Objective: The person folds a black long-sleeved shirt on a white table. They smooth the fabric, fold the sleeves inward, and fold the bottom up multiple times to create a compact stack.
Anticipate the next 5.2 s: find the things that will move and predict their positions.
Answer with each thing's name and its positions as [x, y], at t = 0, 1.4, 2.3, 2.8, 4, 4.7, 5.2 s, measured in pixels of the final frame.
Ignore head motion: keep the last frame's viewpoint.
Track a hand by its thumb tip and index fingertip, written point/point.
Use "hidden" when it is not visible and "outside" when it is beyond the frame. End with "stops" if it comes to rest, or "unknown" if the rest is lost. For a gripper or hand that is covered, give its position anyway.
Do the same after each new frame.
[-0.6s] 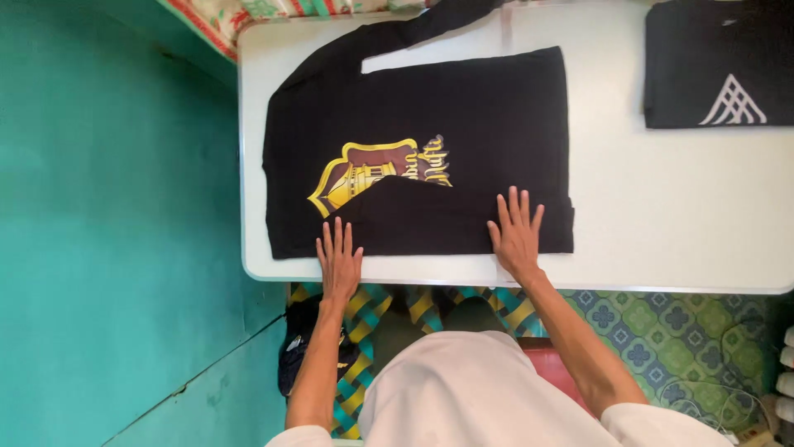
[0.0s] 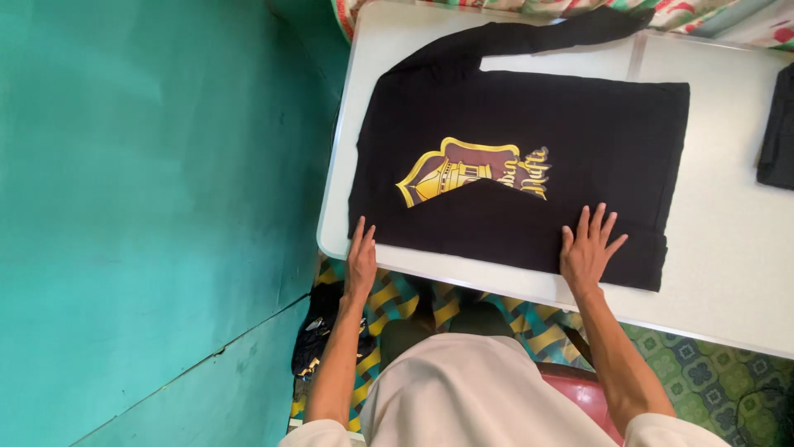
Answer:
black long-sleeved shirt with yellow print: [515, 168] [515, 168] [515, 168] [515, 168] [515, 168] [525, 170] [542, 167]
left hand: [373, 242]/[374, 224] [416, 230]/[411, 197] [477, 220]/[480, 190] [528, 235]/[537, 208] [592, 278]/[592, 236] [630, 288]/[634, 244] [627, 292]/[635, 243]
right hand: [564, 227]/[584, 206] [459, 190]/[478, 164] [503, 226]/[515, 200] [549, 244]/[559, 219] [677, 285]/[691, 278] [679, 250]/[683, 261] [647, 264]/[662, 241]

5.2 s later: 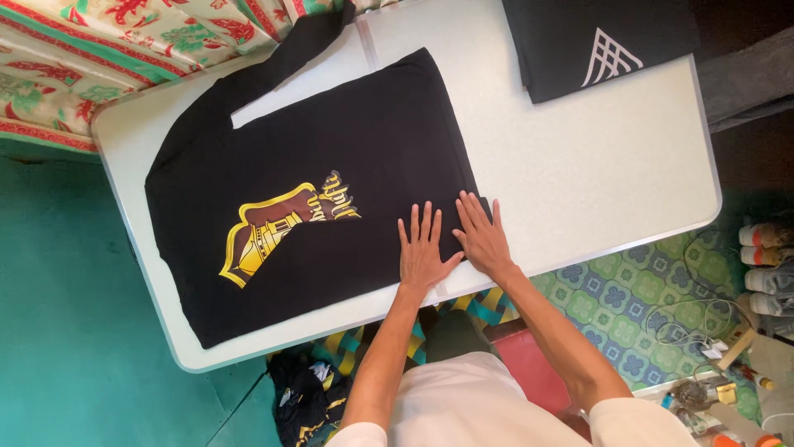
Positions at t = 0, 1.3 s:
left hand: [462, 255]/[440, 211] [432, 252]/[420, 219]

